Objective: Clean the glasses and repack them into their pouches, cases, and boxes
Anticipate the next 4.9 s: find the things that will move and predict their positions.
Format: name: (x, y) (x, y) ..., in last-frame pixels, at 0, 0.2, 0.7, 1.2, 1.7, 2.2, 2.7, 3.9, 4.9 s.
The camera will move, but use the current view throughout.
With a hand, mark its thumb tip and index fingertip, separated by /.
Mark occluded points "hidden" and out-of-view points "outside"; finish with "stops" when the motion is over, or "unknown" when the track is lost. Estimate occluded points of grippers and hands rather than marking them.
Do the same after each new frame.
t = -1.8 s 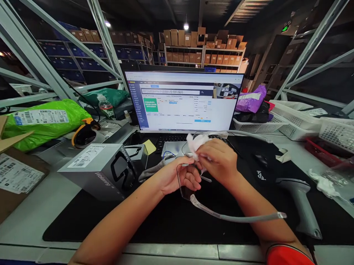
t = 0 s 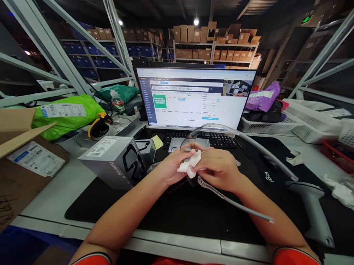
clear glasses with gray arms: (191, 158) (202, 153) (195, 149) (192, 151) (197, 151) (196, 150) (195, 149) (194, 159) (203, 161)
white cleaning wipe: (190, 163) (181, 180) (213, 157) (226, 160) (211, 141) (208, 138) (214, 146) (196, 170) (199, 179)
left hand: (199, 152)/(200, 149) (202, 155)/(200, 150) (193, 150)/(192, 136) (186, 150)/(190, 137) (188, 151)/(193, 141) (190, 151)/(196, 140) (187, 149)/(193, 139) (184, 153)/(192, 152) (193, 161)/(202, 159)
right hand: (196, 168)/(191, 175) (193, 180)/(191, 190) (220, 161)/(214, 164) (239, 156)/(236, 143) (212, 146)/(202, 142) (210, 145)/(200, 138) (220, 134)/(218, 128) (196, 163)/(210, 169) (198, 168)/(220, 173)

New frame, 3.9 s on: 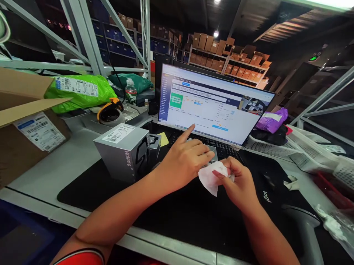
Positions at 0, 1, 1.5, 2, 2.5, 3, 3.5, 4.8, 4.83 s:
clear glasses with gray arms: (213, 166) (221, 169) (226, 176) (224, 173) (214, 172) (214, 175) (219, 177) (231, 162) (232, 162)
white cleaning wipe: (212, 177) (216, 186) (214, 194) (215, 189) (215, 185) (226, 191) (228, 192) (250, 176) (252, 172)
left hand: (204, 158)/(211, 158) (212, 167)/(220, 167) (213, 174)/(220, 174) (214, 170)/(219, 168) (210, 166)/(218, 166) (210, 169)/(217, 165) (212, 169)/(220, 166) (218, 174)/(232, 169) (218, 174)/(233, 170)
right hand: (214, 170)/(227, 178) (215, 175)/(238, 184) (216, 182)/(236, 188) (213, 178)/(236, 184) (212, 183)/(236, 180) (219, 196)/(241, 185) (230, 190)/(252, 189) (247, 161)/(256, 165) (250, 157)/(255, 160)

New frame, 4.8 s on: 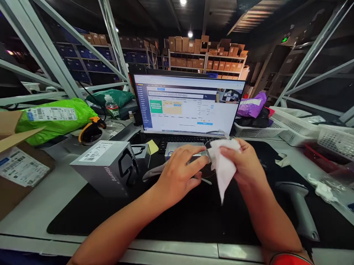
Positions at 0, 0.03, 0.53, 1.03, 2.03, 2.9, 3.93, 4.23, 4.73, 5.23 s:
clear glasses with gray arms: (207, 155) (208, 154) (199, 152) (214, 170) (188, 146) (203, 151) (201, 151) (194, 147) (188, 144) (193, 150)
white cleaning wipe: (224, 163) (226, 159) (195, 166) (198, 161) (203, 152) (222, 153) (206, 159) (202, 160) (215, 148) (203, 153)
left hand: (198, 169)/(208, 160) (198, 169)/(209, 162) (194, 162)/(196, 155) (198, 167)/(203, 168) (180, 151)/(183, 147) (195, 164)/(202, 163) (194, 160)/(199, 156) (190, 158)/(193, 152) (185, 152)/(187, 147) (192, 159)/(191, 154)
right hand: (218, 150)/(230, 152) (220, 146)/(229, 147) (195, 166)/(211, 176) unknown

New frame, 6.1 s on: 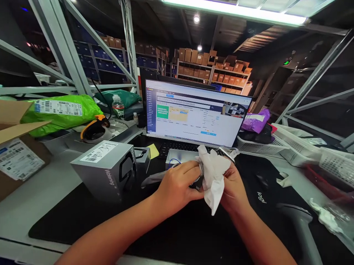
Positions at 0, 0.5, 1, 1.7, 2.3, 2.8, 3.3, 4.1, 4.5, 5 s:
clear glasses with gray arms: (205, 171) (210, 179) (213, 178) (212, 176) (214, 179) (215, 179) (215, 179) (202, 160) (208, 170) (203, 168)
white cleaning wipe: (213, 175) (219, 176) (227, 161) (222, 165) (219, 175) (218, 176) (221, 172) (241, 157) (232, 160) (216, 157)
left hand: (211, 184)/(203, 177) (206, 184)/(204, 180) (206, 187)/(206, 186) (205, 184)/(206, 184) (206, 186)/(205, 187) (206, 184)/(203, 185) (208, 185)/(204, 184) (191, 165)/(194, 163) (198, 172)/(201, 171) (198, 171)/(199, 169)
right hand: (211, 176)/(215, 164) (209, 171)/(211, 165) (223, 160)/(224, 156) (222, 162)/(221, 162) (210, 176)/(222, 176) (210, 173)/(221, 174) (215, 167)/(219, 167) (249, 155)/(247, 146) (237, 163)/(234, 149) (216, 164)/(212, 152)

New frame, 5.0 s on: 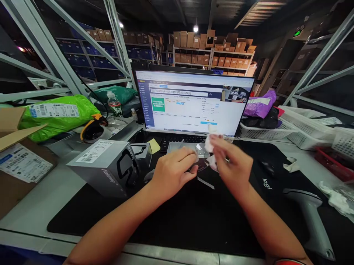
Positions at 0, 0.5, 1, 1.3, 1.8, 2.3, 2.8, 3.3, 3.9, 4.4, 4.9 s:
clear glasses with gray arms: (200, 160) (204, 160) (204, 159) (205, 160) (205, 159) (188, 153) (201, 148) (199, 146) (201, 159) (206, 161) (201, 161)
white cleaning wipe: (212, 149) (217, 146) (217, 144) (217, 143) (242, 138) (203, 161) (206, 162) (205, 158) (216, 146) (225, 142) (249, 149)
left hand: (195, 164)/(196, 161) (197, 165)/(198, 163) (198, 166)/(199, 165) (198, 167)/(199, 166) (196, 164)/(197, 162) (187, 158)/(189, 158) (200, 168)/(199, 162) (197, 164)/(194, 160) (196, 164)/(197, 161) (197, 166)/(201, 164) (184, 164)/(193, 164)
right hand: (213, 155)/(207, 144) (217, 151)/(210, 139) (214, 160)/(208, 147) (216, 153)/(211, 141) (246, 128)/(246, 128) (216, 159)/(215, 147) (205, 162)/(213, 157) (200, 161)/(209, 154) (212, 150)/(217, 145) (221, 144)/(222, 140) (248, 154)/(267, 156)

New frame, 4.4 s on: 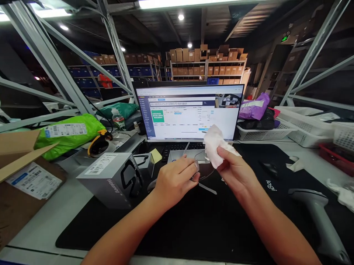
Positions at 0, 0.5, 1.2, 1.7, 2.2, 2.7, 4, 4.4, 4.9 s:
clear glasses with gray arms: (202, 165) (198, 165) (188, 162) (187, 157) (191, 158) (194, 159) stops
white cleaning wipe: (217, 146) (241, 150) (217, 172) (204, 163) (206, 163) (209, 154) (212, 153) stops
left hand: (195, 170)/(198, 168) (182, 169)/(190, 169) (182, 164)/(187, 149) (202, 177)/(207, 166) (203, 177)/(203, 175) (202, 174)/(195, 182) (199, 175)/(193, 182) (195, 169)/(190, 178) (197, 176)/(191, 182)
right hand: (214, 147)/(215, 144) (240, 155)/(258, 155) (213, 164)/(232, 164) (206, 157)/(214, 163) (204, 162)/(212, 159) (211, 148)/(214, 152) (212, 149)/(209, 144) (207, 154)/(211, 149) (212, 150)/(212, 145)

